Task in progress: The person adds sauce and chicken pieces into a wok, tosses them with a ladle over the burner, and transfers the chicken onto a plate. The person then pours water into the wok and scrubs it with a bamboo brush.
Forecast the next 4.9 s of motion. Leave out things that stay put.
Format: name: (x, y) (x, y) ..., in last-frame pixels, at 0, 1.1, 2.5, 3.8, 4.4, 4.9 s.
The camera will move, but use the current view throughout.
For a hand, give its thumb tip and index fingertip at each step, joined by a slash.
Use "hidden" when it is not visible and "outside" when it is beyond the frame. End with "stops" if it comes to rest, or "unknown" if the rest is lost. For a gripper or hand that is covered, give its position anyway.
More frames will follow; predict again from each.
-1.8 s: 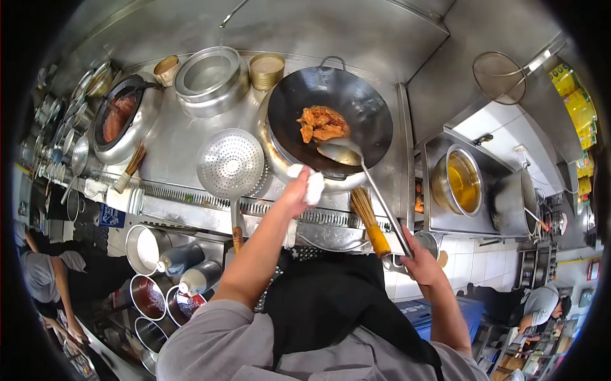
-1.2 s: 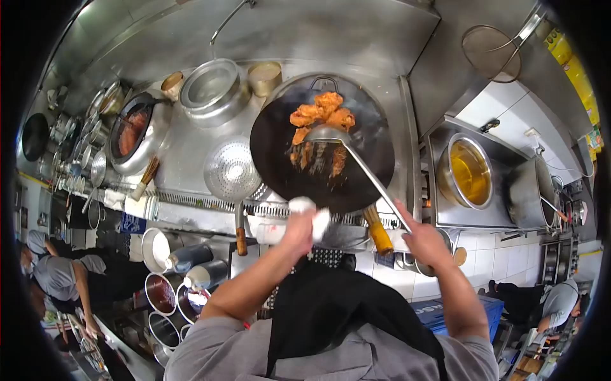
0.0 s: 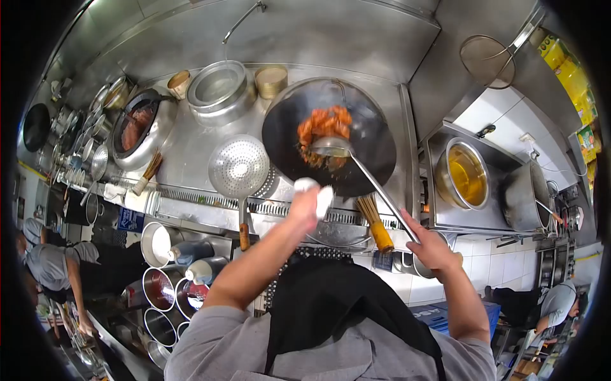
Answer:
black wok: (328, 141) (328, 141) (330, 138) (326, 134) (327, 131) (326, 127)
long steel ladle with wooden handle: (363, 171) (365, 162) (361, 151) (368, 169) (363, 167) (374, 175)
white cloth: (317, 195) (319, 200) (320, 211) (324, 178) (321, 181) (320, 173)
sauced chicken pieces: (325, 126) (330, 116) (331, 103) (315, 136) (322, 131) (321, 136)
left hand: (319, 188)/(324, 189) (318, 191)/(325, 191) (323, 205)/(325, 203) (324, 172)/(330, 177) (322, 177)/(328, 182) (321, 163)/(327, 168)
right hand: (412, 242)/(406, 206) (407, 230)/(400, 198) (409, 211)/(396, 180) (420, 224)/(411, 193) (410, 219)/(401, 189) (384, 254)/(393, 226)

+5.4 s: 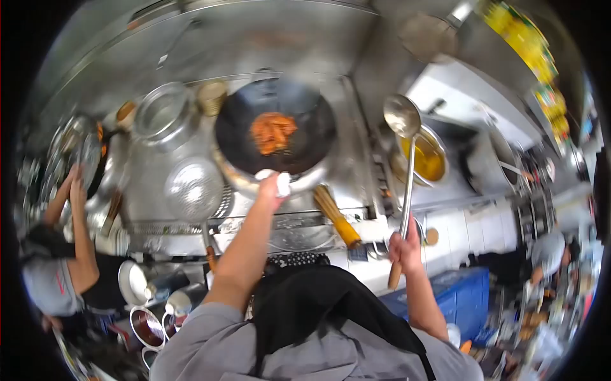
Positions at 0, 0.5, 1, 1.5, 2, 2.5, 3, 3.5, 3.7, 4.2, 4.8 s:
black wok: (275, 129) (290, 145) (279, 173) (273, 140) (271, 139) (266, 135) (272, 150) (275, 154) (275, 158) (277, 160) (264, 154)
long steel ladle with wooden handle: (410, 171) (432, 195) (395, 171) (322, 165) (307, 175) (309, 177) (314, 176) (318, 170) (322, 184) (327, 164) (299, 175)
white cloth: (277, 182) (278, 203) (281, 235) (276, 189) (275, 189) (271, 181) (280, 200) (275, 208) (280, 202) (278, 210) (266, 200)
sauced chicken pieces: (273, 131) (286, 161) (273, 128) (270, 144) (266, 146) (261, 137) (268, 148) (268, 128) (268, 153) (270, 149) (262, 143)
left hand: (275, 170)/(280, 173) (275, 190)/(284, 193) (277, 219)/(284, 218) (275, 184)/(282, 187) (273, 183)/(279, 187) (271, 175)/(277, 179) (275, 184)/(284, 185) (273, 203)/(279, 201) (275, 188)/(285, 192) (277, 203)/(284, 203) (268, 196)/(273, 196)
right hand: (396, 240)/(409, 212) (419, 233)/(433, 214) (398, 243)/(407, 211) (359, 242)/(357, 206) (364, 222)/(347, 193) (359, 231)/(346, 200) (381, 217)/(359, 190) (375, 222)/(359, 194) (391, 228)/(373, 201) (390, 220)/(375, 189) (362, 228)/(346, 197)

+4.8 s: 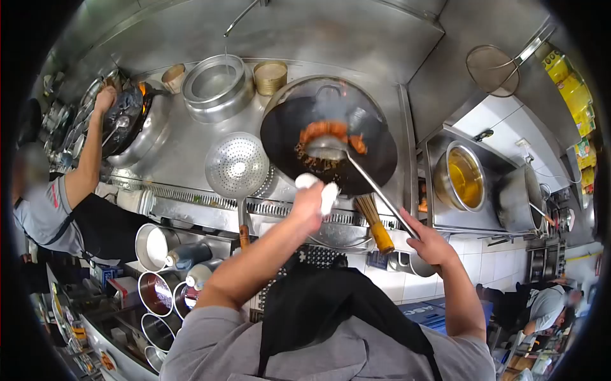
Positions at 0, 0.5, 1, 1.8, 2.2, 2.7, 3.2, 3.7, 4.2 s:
black wok: (328, 145) (322, 134) (325, 129) (327, 140) (331, 132) (328, 131) (330, 130) (326, 132) (325, 135)
long steel ladle with wooden handle: (361, 173) (369, 165) (371, 174) (363, 175) (364, 164) (361, 178) (367, 179) (360, 177) (364, 157)
white cloth: (321, 191) (318, 184) (328, 177) (318, 188) (322, 186) (322, 179) (320, 179) (320, 178) (312, 182)
sauced chicken pieces: (330, 134) (321, 120) (323, 126) (325, 125) (326, 127) (322, 133) (325, 139) (315, 134) (316, 124)
left hand: (324, 187)/(328, 189) (320, 180)/(322, 180) (333, 171)/(335, 175) (320, 185)/(326, 188) (323, 184)/(327, 186) (322, 174)/(327, 178) (320, 173)/(326, 178) (320, 172)/(326, 178) (315, 173)/(320, 176)
right hand: (409, 237)/(402, 205) (396, 235)/(395, 205) (414, 233)/(408, 202) (409, 246)/(405, 213) (403, 219)/(396, 189) (401, 237)/(395, 207) (412, 237)/(404, 205) (406, 238)/(402, 206) (387, 217)/(389, 185)

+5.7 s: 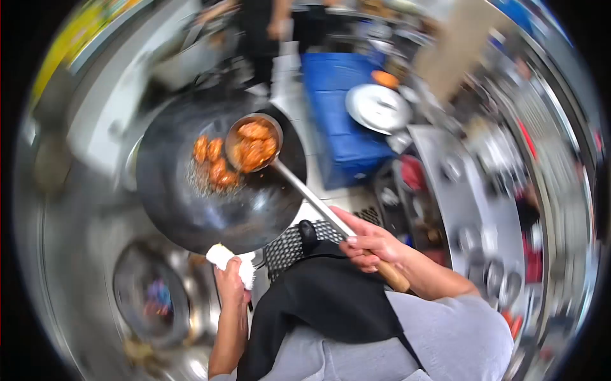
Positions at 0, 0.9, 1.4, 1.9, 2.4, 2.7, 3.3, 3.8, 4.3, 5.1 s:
black wok: (220, 171) (337, 203) (290, 163) (255, 164) (259, 179) (264, 193) (222, 174) (227, 195) (283, 216) (307, 225)
long steel ladle with wooden handle: (298, 185) (445, 360) (425, 322) (413, 320) (432, 322) (434, 329) (275, 230) (268, 227) (346, 309) (445, 320)
white cloth: (233, 265) (240, 254) (216, 210) (191, 209) (194, 227) (201, 233) (186, 211) (187, 221) (210, 241) (224, 250)
sauced chicken pieces: (234, 155) (363, 199) (311, 163) (279, 162) (287, 174) (291, 191) (244, 148) (263, 167) (366, 237) (465, 279)
left hand: (236, 261)/(235, 256) (248, 251)/(249, 254) (222, 208)/(223, 211) (198, 206)/(197, 211) (201, 223)/(200, 230) (209, 231)/(207, 237) (195, 210)/(197, 215) (192, 219)/(194, 223) (216, 243)/(216, 245) (232, 248)/(231, 251)
right hand: (349, 243)/(333, 214) outside/(434, 370) (400, 338)/(425, 328) (371, 336)/(406, 331) (383, 352)/(416, 342) (381, 352)/(415, 351) (248, 316)/(292, 280) (257, 282)/(285, 255) (306, 371)/(339, 345) (401, 344)/(432, 335)

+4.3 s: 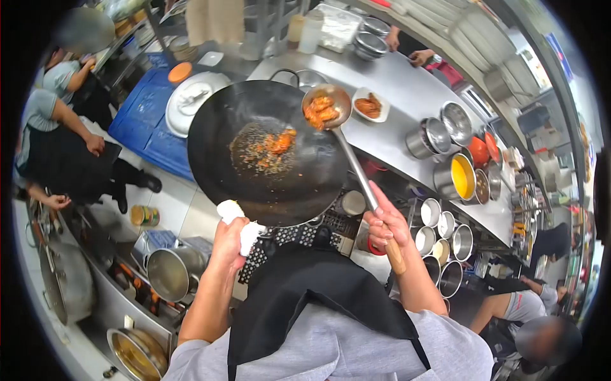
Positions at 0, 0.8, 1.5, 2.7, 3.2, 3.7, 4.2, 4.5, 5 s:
black wok: (267, 152) (284, 145) (267, 150) (264, 144) (265, 144) (260, 150) (255, 153) stops
long steel ladle with wooden handle: (350, 157) (402, 132) (413, 127) (411, 133) (416, 120) (412, 122) (414, 123) (417, 120) (411, 126)
white cloth: (241, 224) (255, 216) (240, 221) (235, 218) (236, 219) (234, 223) (229, 225) stops
sauced chicken pieces: (321, 110) (386, 103) (382, 106) (378, 104) stops
left hand: (246, 219)/(247, 221) (258, 208)/(259, 212) (243, 213)/(245, 217) (237, 209)/(240, 213) (237, 211)/(239, 215) (236, 214)/(238, 219) (230, 216)/(233, 220) stops
right hand: (379, 208)/(372, 183) (398, 165)/(406, 148) (410, 162)/(417, 145) (410, 175)/(417, 153) (425, 169)/(429, 145) (418, 170)/(422, 146) (423, 177)/(427, 152) stops

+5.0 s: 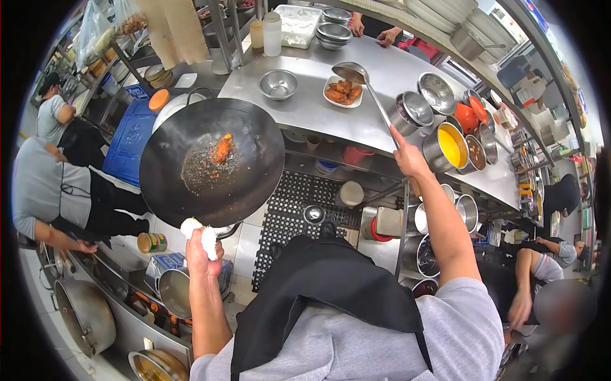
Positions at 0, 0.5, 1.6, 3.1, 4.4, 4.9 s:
black wok: (212, 163) (200, 172) (192, 206) (227, 167) (214, 170) (213, 172)
long steel ladle with wooden handle: (376, 103) (281, 146) (230, 224) (370, 94) (372, 95) (375, 97)
white cloth: (201, 235) (206, 234) (205, 253) (214, 237) (204, 235) (203, 238)
left hand: (202, 227)/(205, 232) (207, 227)/(210, 228) (204, 247)/(208, 247) (215, 228)/(217, 233) (204, 227)/(208, 231) (205, 229)/(208, 233)
right hand: (398, 153)/(395, 124) (321, 202)/(317, 167) (273, 239)/(262, 222) (378, 139)/(382, 117) (385, 140)/(387, 114) (383, 144)/(387, 120)

